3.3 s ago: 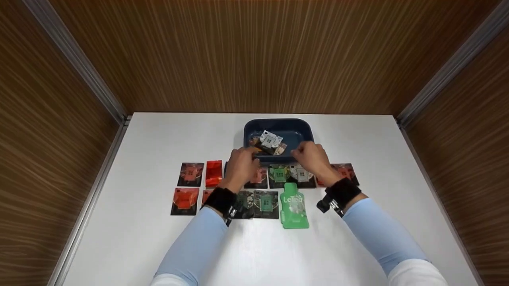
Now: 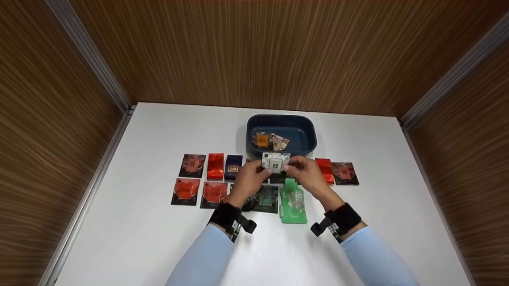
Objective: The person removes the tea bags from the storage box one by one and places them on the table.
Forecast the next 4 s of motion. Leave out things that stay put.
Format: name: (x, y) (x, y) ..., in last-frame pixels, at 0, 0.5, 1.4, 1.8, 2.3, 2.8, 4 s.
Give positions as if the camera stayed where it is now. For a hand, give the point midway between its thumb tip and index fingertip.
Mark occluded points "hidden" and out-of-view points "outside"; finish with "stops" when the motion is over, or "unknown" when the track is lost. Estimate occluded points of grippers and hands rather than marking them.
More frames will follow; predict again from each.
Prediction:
white tea bag: (275, 164) (287, 181) (315, 197) stops
left hand: (274, 168) (284, 188) (307, 210) (303, 209) (295, 200) (264, 161) (266, 140)
right hand: (289, 165) (301, 181) (328, 197) (329, 198) (334, 197) (327, 166) (286, 142)

